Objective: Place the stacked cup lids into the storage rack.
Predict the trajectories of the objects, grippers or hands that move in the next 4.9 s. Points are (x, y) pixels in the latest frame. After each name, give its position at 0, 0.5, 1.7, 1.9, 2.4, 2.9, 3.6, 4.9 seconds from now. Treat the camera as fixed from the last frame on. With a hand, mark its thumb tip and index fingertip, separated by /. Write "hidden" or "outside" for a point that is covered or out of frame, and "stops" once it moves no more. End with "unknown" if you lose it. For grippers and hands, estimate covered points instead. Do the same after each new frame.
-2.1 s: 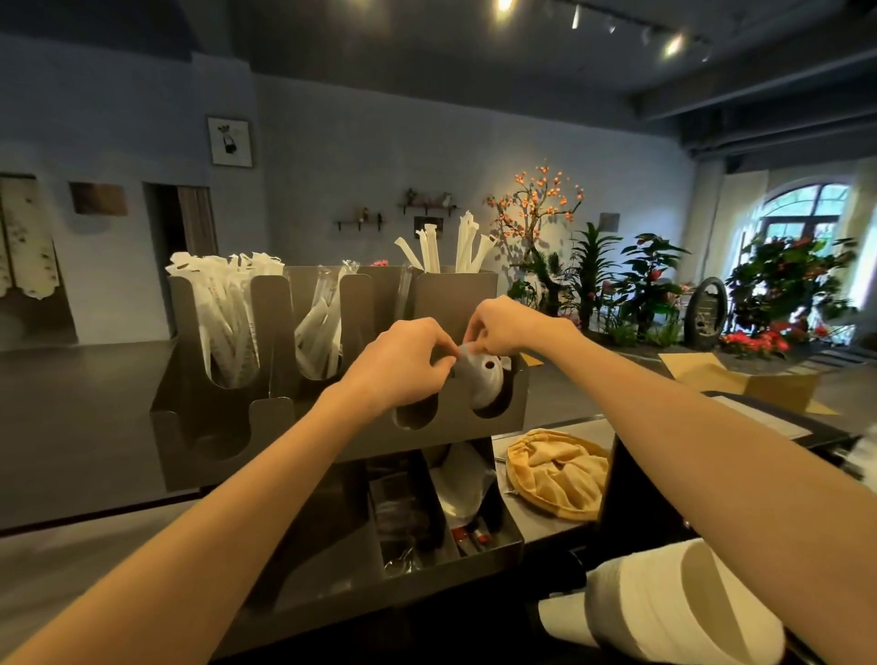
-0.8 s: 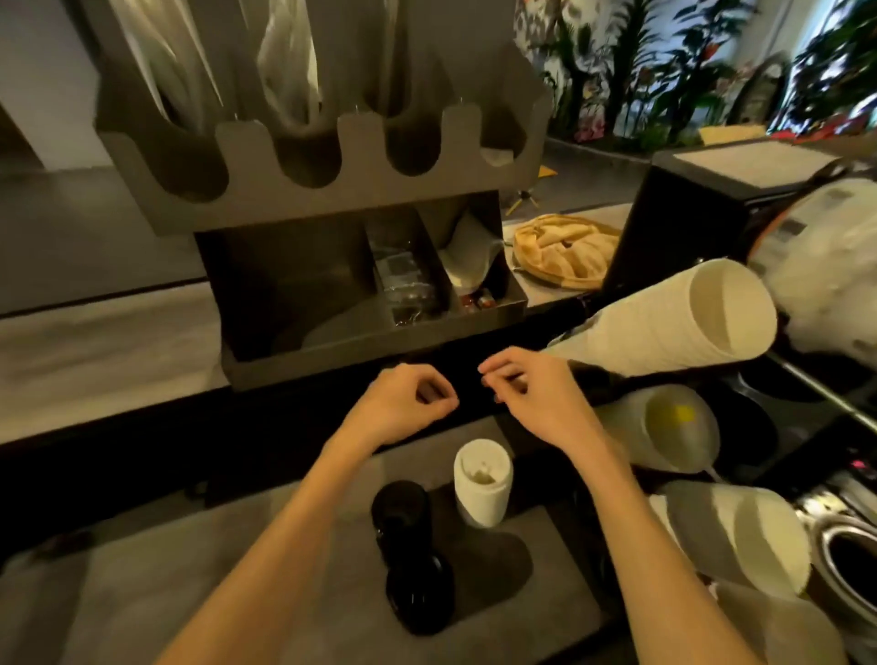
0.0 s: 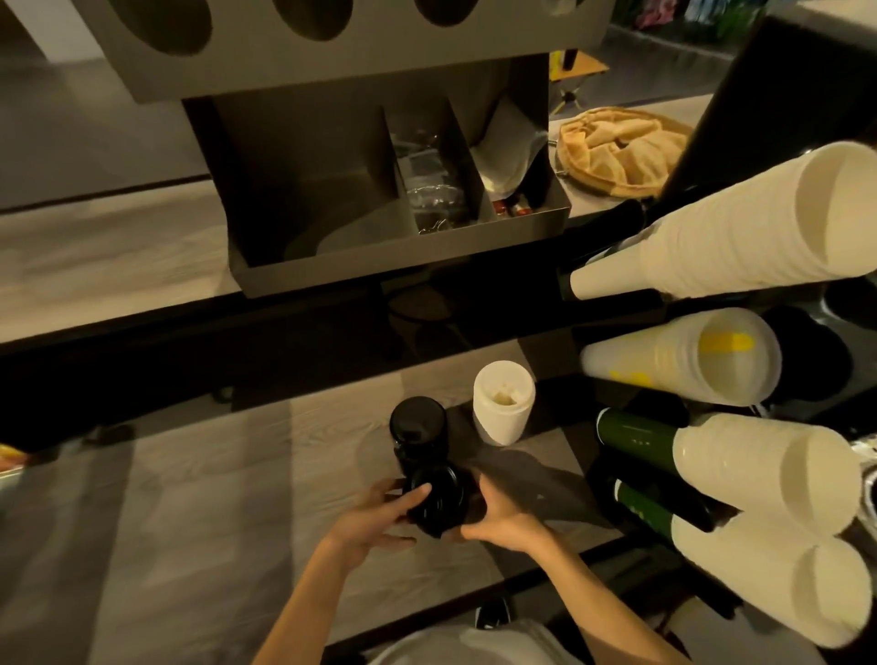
glossy ribbed black lid stack: (441, 499) (448, 496) (442, 427) (437, 354) (398, 215) (368, 138) outside outside
left hand: (431, 494)/(413, 487) (443, 483)/(423, 480) (445, 414)/(433, 399) (432, 319)/(433, 323) (430, 288)/(384, 207) (412, 252)/(345, 101) outside outside
right hand: (448, 536)/(459, 468) (448, 535)/(454, 470) (467, 417)/(460, 396) (463, 333)/(455, 335) (460, 170)/(430, 181) (385, 106)/(396, 35) outside outside

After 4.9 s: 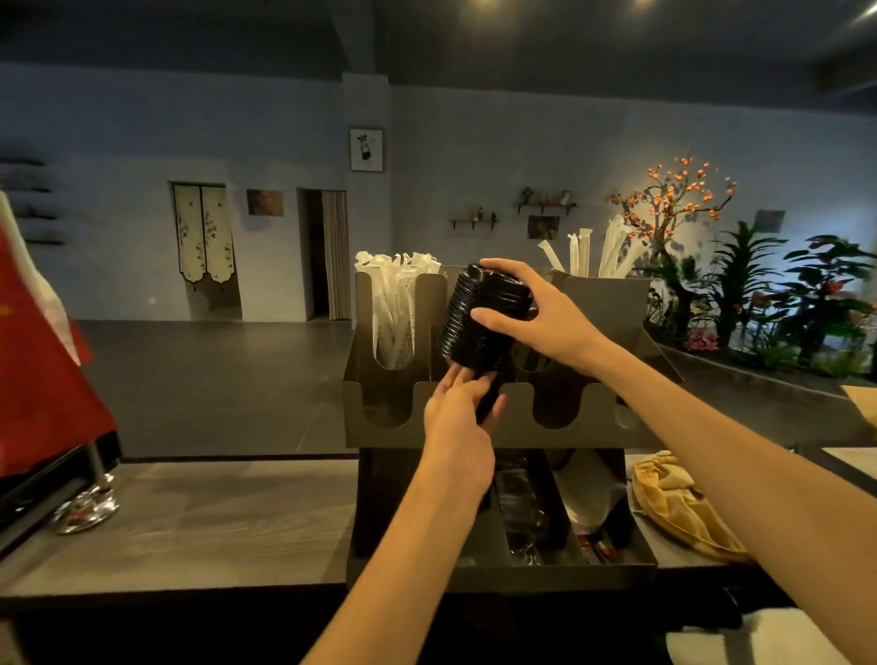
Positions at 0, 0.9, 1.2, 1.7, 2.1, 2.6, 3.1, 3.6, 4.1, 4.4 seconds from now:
glossy ribbed black lid stack: (486, 319) (469, 366) (471, 372) (468, 372) (467, 378) (471, 386) stops
left hand: (489, 382)/(466, 359) (467, 431)/(471, 415) (473, 437)/(475, 420) (460, 432)/(472, 418) (477, 422)/(457, 411) (462, 416)/(437, 383) (451, 414)/(435, 396) (458, 610)/(446, 590) outside outside
right hand: (479, 314)/(485, 262) (458, 366)/(473, 322) (460, 379)/(476, 334) (465, 389)/(448, 329) (467, 400)/(447, 336) (469, 401)/(454, 352) (471, 391)/(457, 345) (503, 581)/(497, 557) outside outside

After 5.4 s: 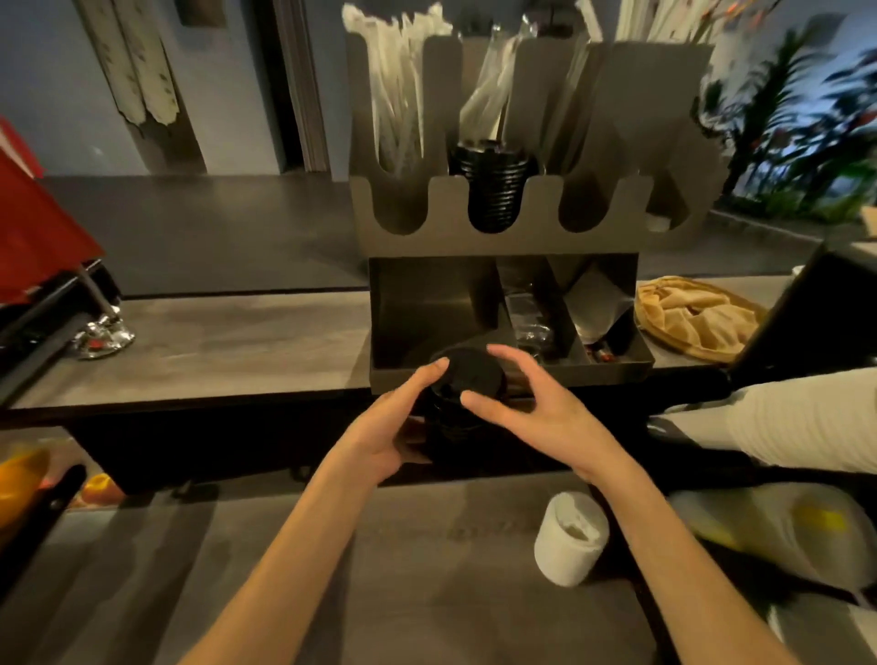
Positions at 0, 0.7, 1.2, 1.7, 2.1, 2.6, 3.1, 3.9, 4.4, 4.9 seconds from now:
black lid stack: (465, 396) (400, 64) (392, 83) (395, 82) (398, 99) (392, 121) (391, 140) (387, 160) (398, 170) (400, 175)
left hand: (452, 365)/(459, 381) (337, 127)/(363, 142) (349, 136)/(373, 146) (362, 152)/(373, 144) (379, 180)/(391, 173) (378, 216)/(395, 206) (387, 216)/(403, 206) (369, 191)/(388, 209) (365, 229)/(396, 222) (365, 232)/(394, 221)
right hand: (464, 397)/(480, 343) (384, 29)/outside (400, 86)/(395, 15) (385, 82)/(378, 18) (390, 95)/(382, 34) (370, 122)/(363, 45) (369, 153)/(359, 71) (372, 189)/(374, 116) (394, 166)/(375, 123) (391, 148)/(386, 132)

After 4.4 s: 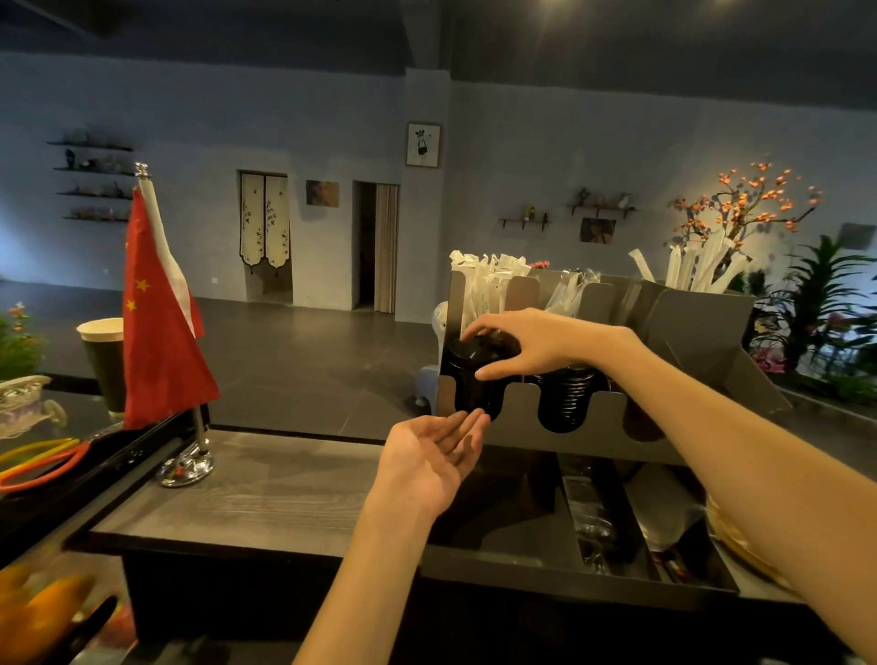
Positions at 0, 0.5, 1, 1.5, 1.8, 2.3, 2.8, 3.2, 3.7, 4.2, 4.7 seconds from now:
white lid stack: hidden hidden outside outside outside outside (717, 426) (715, 308) (681, 318) (665, 353) (654, 375)
left hand: (449, 426)/(474, 420) (448, 429)/(473, 419) (531, 588)/(555, 604) outside outside (599, 629)/(612, 642) (632, 417)/(654, 425) (659, 343)/(635, 324) (665, 355)/(628, 313) (613, 357)/(622, 322) (604, 358)/(618, 332)
right hand: (478, 372)/(464, 334) (478, 361)/(473, 342) (610, 558)/(598, 548) outside outside outside/(670, 611) (675, 419)/(752, 340) (674, 299)/(755, 225) (652, 315)/(712, 262) (638, 349)/(693, 301) (636, 383)/(675, 327)

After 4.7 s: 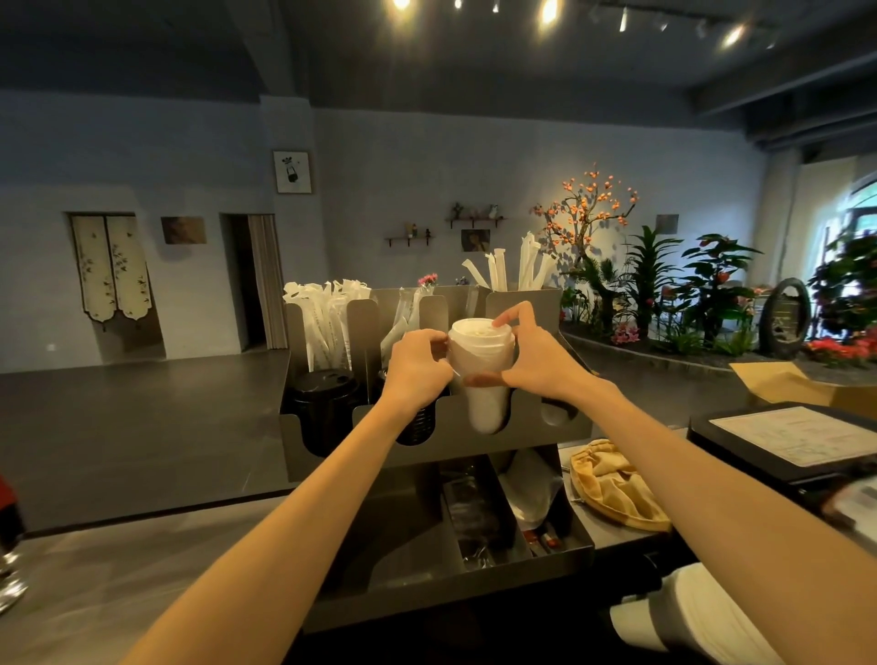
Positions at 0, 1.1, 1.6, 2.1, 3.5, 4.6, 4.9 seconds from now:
glossy ribbed black lid stack: (418, 425) (418, 425) (418, 425) (407, 408) stops
left hand: (440, 365)/(451, 339) (430, 363)/(454, 334) (380, 360)/(389, 346) (405, 391)/(394, 372) (328, 398)/(325, 372) (537, 443)/(555, 420) (549, 445)/(557, 420)
right hand: (475, 383)/(499, 326) (476, 368)/(492, 337) (475, 337)/(479, 318) (419, 394)/(410, 378) (340, 384)/(342, 373) (578, 387)/(547, 395) (576, 390)/(547, 394)

